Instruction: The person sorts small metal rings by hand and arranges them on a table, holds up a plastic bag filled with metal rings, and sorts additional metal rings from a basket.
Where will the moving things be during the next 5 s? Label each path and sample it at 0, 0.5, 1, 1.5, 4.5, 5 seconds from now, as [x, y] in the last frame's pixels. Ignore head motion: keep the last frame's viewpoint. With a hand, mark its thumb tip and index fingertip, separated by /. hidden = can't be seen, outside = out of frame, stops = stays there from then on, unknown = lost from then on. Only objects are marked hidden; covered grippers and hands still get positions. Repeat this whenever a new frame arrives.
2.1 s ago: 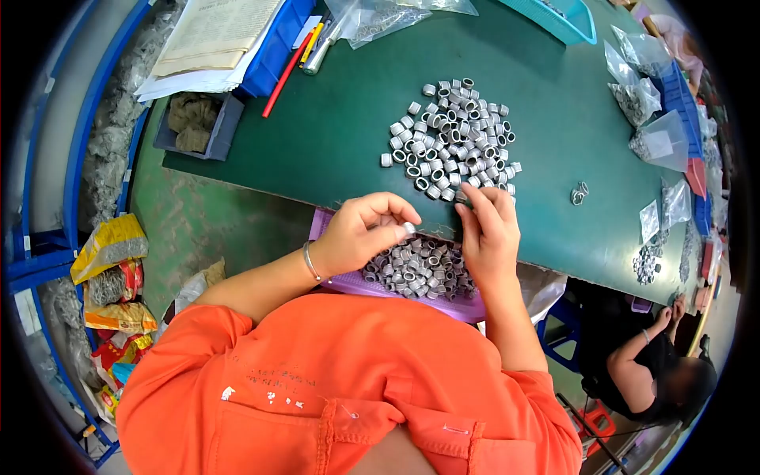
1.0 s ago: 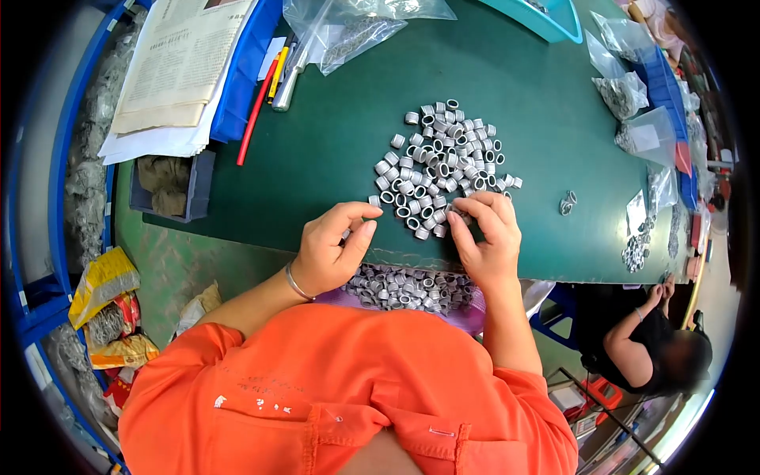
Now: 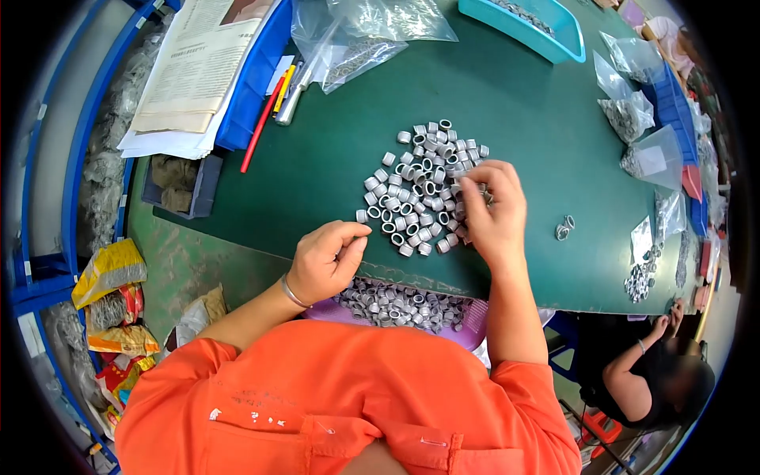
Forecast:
small metal ring: [458, 180] [491, 120] [519, 62] hidden hidden hidden
left hand: [362, 239]/[364, 230] [341, 204]/[357, 201] [334, 229]/[334, 216] [335, 226]/[337, 222] outside [359, 218]/[369, 237]
right hand: [467, 182]/[471, 179] [413, 207]/[385, 211] [510, 34]/[499, 36] [561, 13]/[558, 16] [442, 268]/[439, 257] [451, 271]/[438, 258]

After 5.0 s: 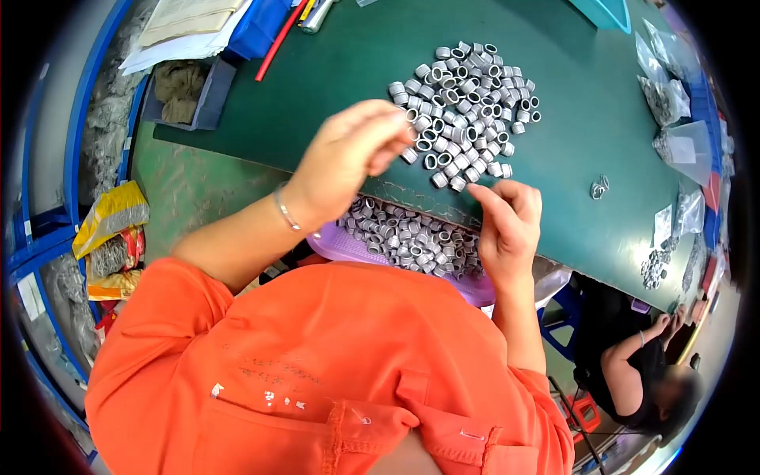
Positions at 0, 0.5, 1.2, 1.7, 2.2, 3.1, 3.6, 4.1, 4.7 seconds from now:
small metal ring: [458, 183] [453, 188] [447, 205] [442, 217] [435, 217] hidden hidden hidden hidden
small metal ring: [439, 179] [439, 179] [439, 179] [439, 179] [439, 179] [436, 198] [437, 211] [430, 205] hidden
left hand: [400, 120]/[409, 144] [421, 196]/[429, 178] [428, 207]/[432, 194] [427, 227]/[432, 206] [424, 224]/[428, 195] [420, 205]/[427, 187] [424, 210]/[427, 198] [424, 212]/[429, 190] [398, 220]/[419, 217]
right hand: [489, 206]/[479, 187] [457, 199]/[461, 185] [443, 217]/[454, 201] [443, 227]/[460, 216] [440, 226]/[448, 211] [436, 212]/[453, 200] [438, 212]/[438, 204] [439, 213]/[452, 196] [463, 193]/[476, 178]

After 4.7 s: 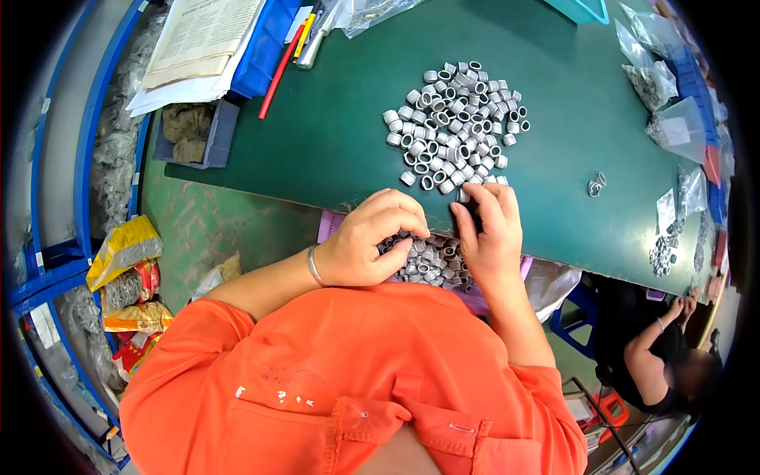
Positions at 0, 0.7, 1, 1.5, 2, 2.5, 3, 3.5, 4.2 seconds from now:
small metal ring: [464, 195] [472, 216] [472, 215] hidden hidden hidden hidden hidden hidden
small metal ring: [490, 180] [490, 180] [490, 180] [490, 182] [505, 200] [509, 213] [459, 219] [454, 211] [455, 210]
small metal ring: [501, 180] [501, 180] [501, 180] [501, 180] [501, 180] [501, 180] [501, 180] [479, 193] [476, 210]
left hand: [403, 240]/[421, 236] [378, 168]/[385, 163] [378, 169]/[385, 164] [378, 170]/[384, 166] [378, 169]/[385, 167] [379, 169]/[385, 166] [450, 231]/[449, 205] [445, 222]/[443, 177] [444, 218]/[449, 184]
right hand: [462, 209]/[472, 194] [475, 226]/[476, 203] [480, 223]/[477, 206] [497, 199]/[495, 186] [509, 202]/[507, 189] [508, 213]/[511, 204] [470, 226]/[475, 222] [480, 206]/[491, 192] [472, 222]/[479, 199]

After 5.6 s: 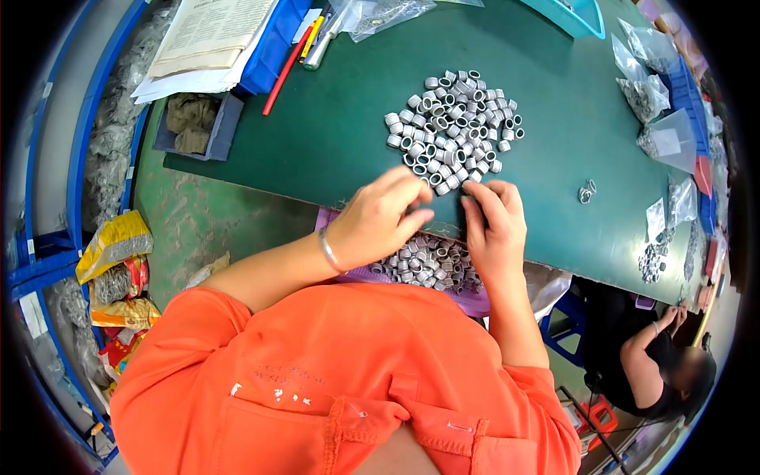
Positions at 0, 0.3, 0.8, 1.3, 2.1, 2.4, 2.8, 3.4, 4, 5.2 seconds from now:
small metal ring: [467, 189] [471, 199] [480, 221] hidden hidden hidden hidden hidden hidden hidden
small metal ring: hidden hidden hidden hidden [454, 182] [463, 190] [475, 202] hidden hidden hidden
small metal ring: hidden hidden hidden hidden hidden hidden [459, 177] [442, 204] [470, 211] hidden
small metal ring: hidden hidden hidden hidden hidden hidden hidden hidden [424, 188] [398, 220]
left hand: [428, 214]/[421, 204] [420, 195]/[417, 188] [417, 199]/[417, 191] [438, 198]/[443, 182] [433, 197]/[437, 184] [424, 191]/[428, 182] [437, 203]/[431, 188] [425, 187]/[425, 180] [413, 179]/[414, 174] [399, 226]/[400, 210]
right hand: [471, 204]/[471, 191] [474, 205]/[478, 194] [479, 225]/[481, 215] [479, 190]/[483, 169] [474, 235]/[483, 231] [462, 189]/[461, 178] [478, 199]/[475, 188] [458, 189]/[455, 181] [465, 213]/[470, 194] [460, 189]/[470, 183]

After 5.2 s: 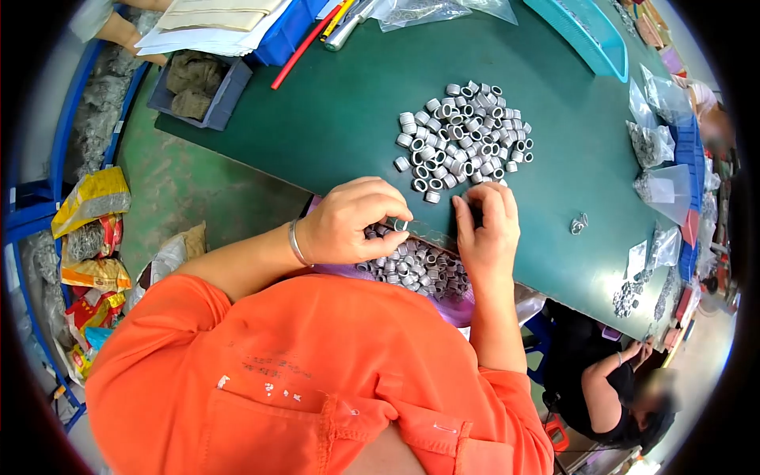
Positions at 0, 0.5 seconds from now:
small metal ring: [464, 197] [460, 226]
left hand: [399, 230]/[405, 216] [406, 242]/[416, 227]
right hand: [463, 202]/[475, 198] [472, 226]/[464, 216]

